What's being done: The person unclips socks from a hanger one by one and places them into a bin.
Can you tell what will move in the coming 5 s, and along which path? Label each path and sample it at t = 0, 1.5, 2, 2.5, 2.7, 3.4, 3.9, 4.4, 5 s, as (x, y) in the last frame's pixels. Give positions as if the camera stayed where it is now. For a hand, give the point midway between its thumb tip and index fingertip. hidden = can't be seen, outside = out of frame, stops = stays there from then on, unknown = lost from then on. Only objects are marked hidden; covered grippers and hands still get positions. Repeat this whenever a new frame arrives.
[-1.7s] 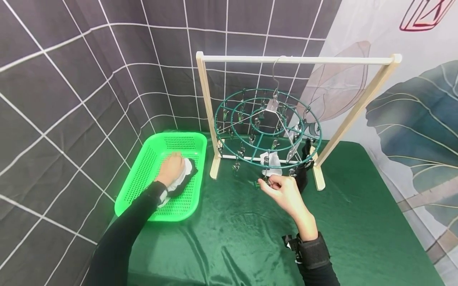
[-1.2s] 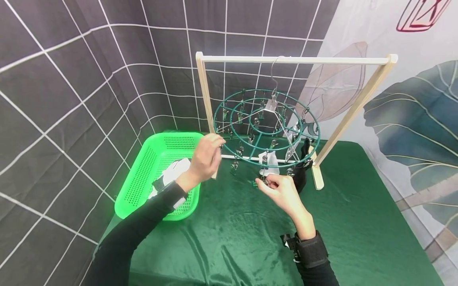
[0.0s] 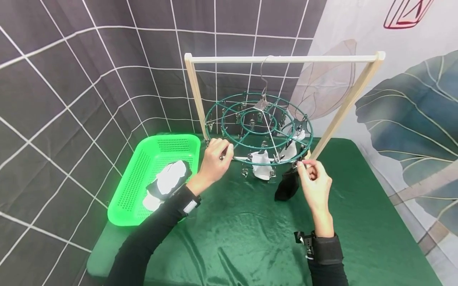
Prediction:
black sock: (288, 186) (248, 201) (247, 205) (237, 199) (236, 199) (221, 192) (179, 169) stops
left hand: (232, 149) (227, 169) (257, 194) (248, 192) (247, 193) (232, 186) (185, 157) (177, 164) (177, 163)
right hand: (302, 164) (263, 184) (264, 183) (273, 186) (273, 185) (277, 184) stops

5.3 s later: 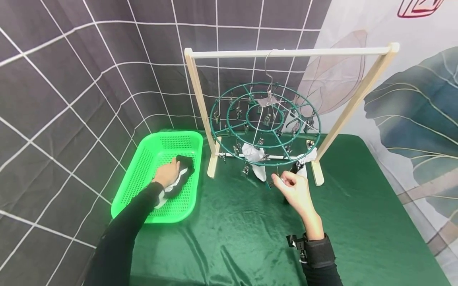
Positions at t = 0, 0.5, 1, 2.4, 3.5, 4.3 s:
black sock: (181, 166) (167, 179) stops
white sock: (255, 160) (255, 160) (255, 160) (255, 160) (247, 167) (244, 167)
left hand: (178, 161) (181, 150) (231, 148) (238, 155) unknown
right hand: (284, 183) (283, 183) (284, 184) (262, 146) (265, 152) (267, 152)

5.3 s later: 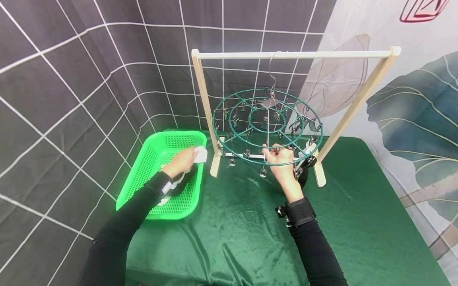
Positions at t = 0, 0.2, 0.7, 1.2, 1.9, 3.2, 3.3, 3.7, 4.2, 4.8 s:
white sock: (195, 157) (185, 163) (182, 165) (182, 165) (166, 167) stops
black sock: (303, 175) (303, 175) (303, 175) (303, 175) (303, 175) (303, 175) (303, 175) (273, 189) (255, 195) (239, 195)
left hand: (199, 151) (187, 155) (181, 161) (181, 161) (221, 139) (244, 152) (242, 151) (235, 145) (251, 144) (250, 152)
right hand: (271, 151) (271, 151) (271, 152) (271, 152) (270, 152) (305, 167) (311, 163) (292, 174) (283, 178) (262, 181)

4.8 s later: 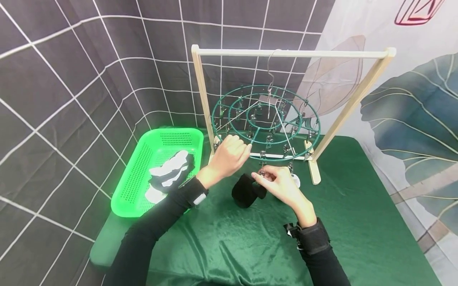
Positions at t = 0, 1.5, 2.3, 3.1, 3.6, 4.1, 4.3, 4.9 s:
black sock: (247, 191) (235, 184) (223, 185) (187, 160) (187, 164) (188, 164) (188, 164) (181, 164)
left hand: (249, 150) (239, 173) (230, 172) (186, 152) (184, 158) (185, 158) (186, 159) (195, 141)

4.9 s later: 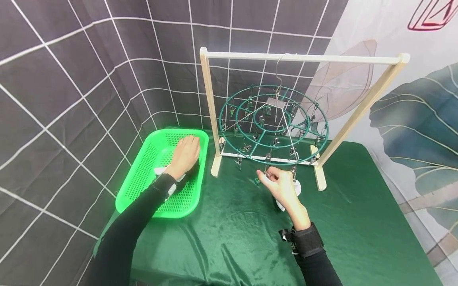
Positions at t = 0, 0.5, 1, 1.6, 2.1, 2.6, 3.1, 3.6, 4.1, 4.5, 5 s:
white sock: (295, 188) (295, 188) (284, 192) (271, 196) (250, 193) (255, 196) (242, 191) (241, 186) (239, 191) (239, 189) (209, 165)
left hand: (201, 142) (251, 151) (250, 149) (239, 142) (256, 152) (248, 148) (238, 140) (232, 166) (236, 176) (236, 174) (210, 150)
right hand: (268, 178) (267, 178) (270, 181) (281, 180) (270, 180) (263, 183) (254, 179) (254, 179) (264, 178) (265, 179) (269, 179)

